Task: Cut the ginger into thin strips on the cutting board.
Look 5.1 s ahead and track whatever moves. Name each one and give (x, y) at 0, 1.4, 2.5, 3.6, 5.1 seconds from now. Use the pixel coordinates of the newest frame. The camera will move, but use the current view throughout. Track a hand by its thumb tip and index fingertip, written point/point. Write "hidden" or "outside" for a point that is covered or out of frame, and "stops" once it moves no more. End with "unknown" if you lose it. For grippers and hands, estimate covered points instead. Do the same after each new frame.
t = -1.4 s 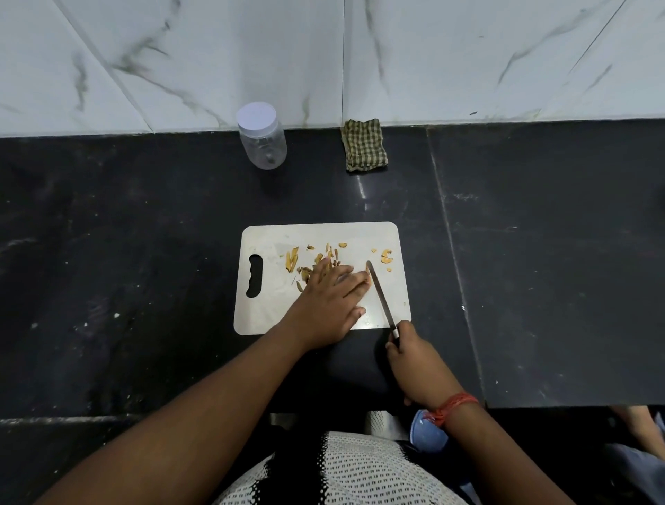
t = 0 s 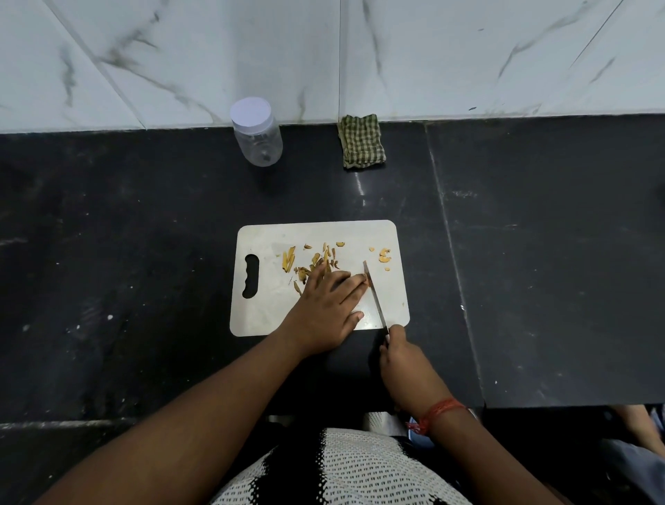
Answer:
kitchen knife with black handle: (382, 320) (393, 318) (380, 321) (379, 327) (407, 321)
right hand: (384, 343)/(387, 342) (392, 339)/(394, 340) (381, 346)/(383, 345) (393, 361)/(384, 353) (401, 351)/(408, 354)

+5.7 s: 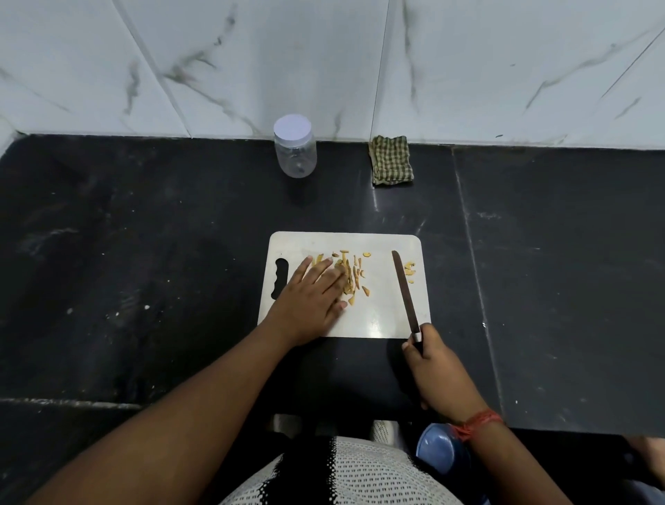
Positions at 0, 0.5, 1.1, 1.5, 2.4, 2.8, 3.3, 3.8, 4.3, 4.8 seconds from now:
kitchen knife with black handle: (412, 315) (405, 310) (404, 305) (416, 303) (436, 309) (440, 316) (436, 320) (417, 327) (406, 327) (408, 327)
left hand: (343, 301)/(343, 273) (329, 289)/(324, 273) (339, 260)/(328, 252) (356, 268)/(355, 266) (372, 292)/(368, 291) (373, 294)/(373, 288) (381, 300)/(378, 292) (386, 327)/(386, 296) stops
right hand: (407, 341)/(413, 347) (401, 334)/(408, 342) (398, 330)/(404, 336) (409, 329)/(414, 335) (427, 334)/(435, 342) (430, 341)/(437, 347) (426, 346)/(435, 351) (411, 348)/(417, 346) (404, 348)/(410, 348) (405, 348)/(411, 345)

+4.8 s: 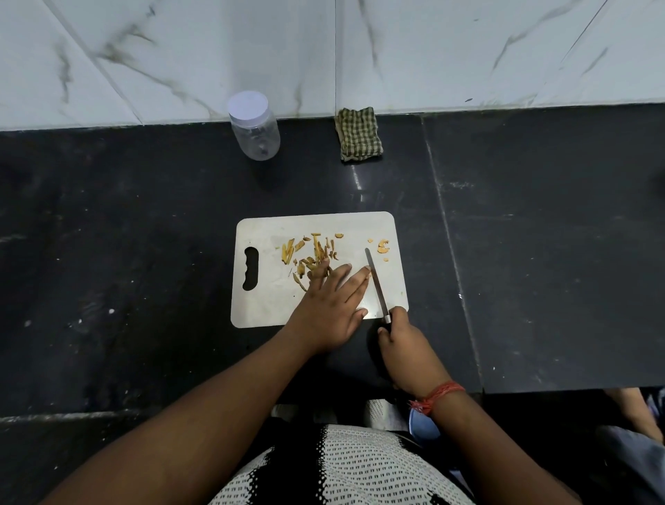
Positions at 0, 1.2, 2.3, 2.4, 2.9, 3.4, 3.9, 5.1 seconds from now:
kitchen knife with black handle: (383, 306) (379, 304) (377, 298) (377, 299) (375, 302) (383, 304) (380, 304) (408, 313)
left hand: (363, 309)/(362, 275) (364, 308)/(362, 274) (349, 290)/(373, 264) (346, 291)/(371, 265) (343, 294)/(369, 270) (350, 301)/(355, 273) (357, 303)/(363, 274) (365, 310)/(370, 276)
right hand: (382, 327)/(387, 324) (380, 328)/(382, 327) (387, 333)/(384, 318) (388, 333)/(385, 317) (383, 326)/(383, 327) (382, 325)/(388, 330) (387, 339)/(391, 327) (397, 338)/(404, 346)

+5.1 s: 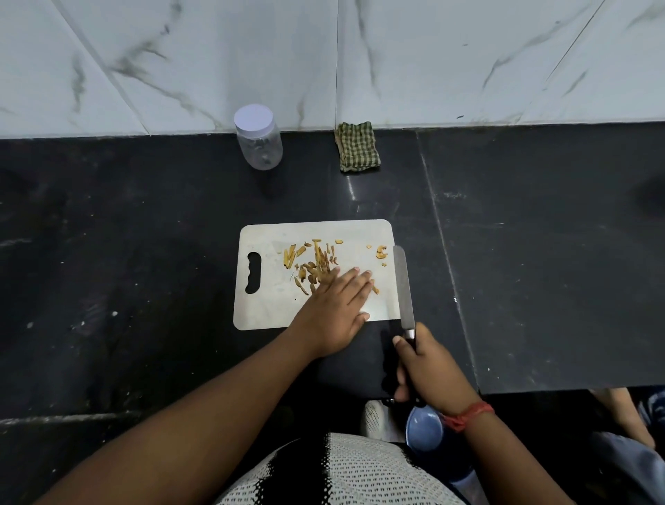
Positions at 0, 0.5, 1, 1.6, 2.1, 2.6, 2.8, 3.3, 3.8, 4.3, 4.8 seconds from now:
kitchen knife with black handle: (406, 313) (404, 305) (406, 296) (400, 294) (402, 297) (385, 290) (379, 291) (371, 293) (361, 287) (353, 286) (355, 283)
left hand: (365, 312)/(369, 280) (344, 300)/(337, 267) (372, 320)/(376, 290) (345, 295)/(339, 263) (348, 273)/(339, 240) (319, 268)/(297, 240) (325, 266)/(307, 236) (307, 273)/(292, 242) (299, 276)/(294, 249) (302, 271)/(293, 271) (303, 268)/(299, 267)
right hand: (396, 338)/(403, 345) (393, 330)/(399, 338) (394, 320)/(399, 329) (388, 318)/(393, 325) (391, 320)/(397, 328) (377, 313)/(385, 321) (372, 313)/(380, 320) (368, 311)/(374, 316) (358, 302)/(367, 305) (350, 301)/(360, 302) (353, 299)/(363, 299)

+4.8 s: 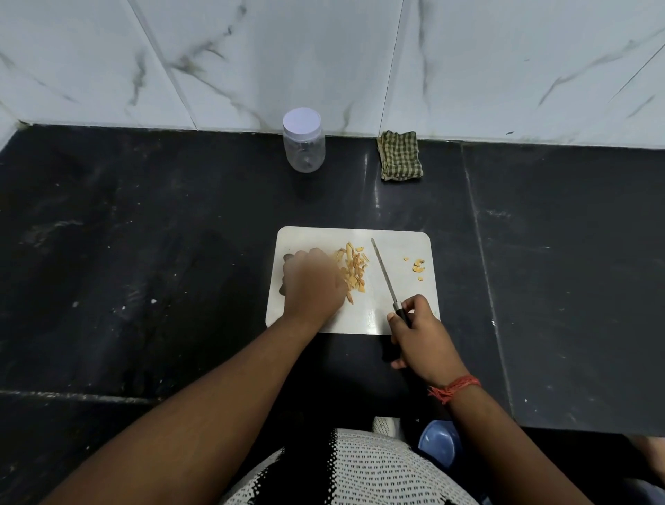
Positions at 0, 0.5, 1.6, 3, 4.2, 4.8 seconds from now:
kitchen knife with black handle: (394, 297) (412, 296) (422, 304) (406, 319) (398, 315) (396, 313)
left hand: (339, 275)/(334, 274) (368, 277)/(371, 276) (381, 277)/(369, 280) (377, 312)/(381, 288) (381, 318)/(381, 291) (381, 317)/(382, 288)
right hand: (390, 312)/(400, 314) (409, 312)/(419, 315) (418, 320)/(429, 323) (404, 338)/(414, 339) (407, 346)/(401, 342) (406, 342)/(399, 336)

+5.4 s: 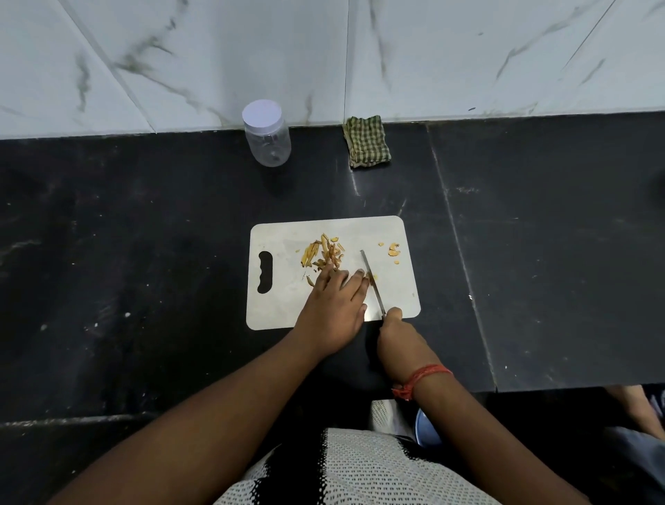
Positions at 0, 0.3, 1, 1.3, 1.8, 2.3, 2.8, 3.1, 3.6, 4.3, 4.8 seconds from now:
kitchen knife with black handle: (380, 304) (381, 310) (388, 317) (390, 321) (392, 326) (393, 328) (398, 326) (409, 308) (414, 289) (426, 272) (442, 260)
left hand: (362, 304)/(363, 276) (362, 303)/(361, 278) (361, 303)/(361, 277) (360, 303)/(362, 275) (360, 306)/(364, 278) (358, 306)/(363, 278) (359, 306)/(359, 275) (380, 318)/(383, 284) (373, 310)/(373, 276) (376, 298)/(371, 263) (368, 283)/(360, 250)
right hand: (393, 332)/(388, 328) (394, 340)/(390, 333) (397, 345)/(396, 346) (393, 349)/(398, 350) (396, 354)/(399, 354) (395, 354)/(401, 352) (392, 347)/(400, 356) (399, 326)/(402, 335) (404, 307)/(408, 317) (420, 289)/(425, 289) (441, 283)/(451, 282)

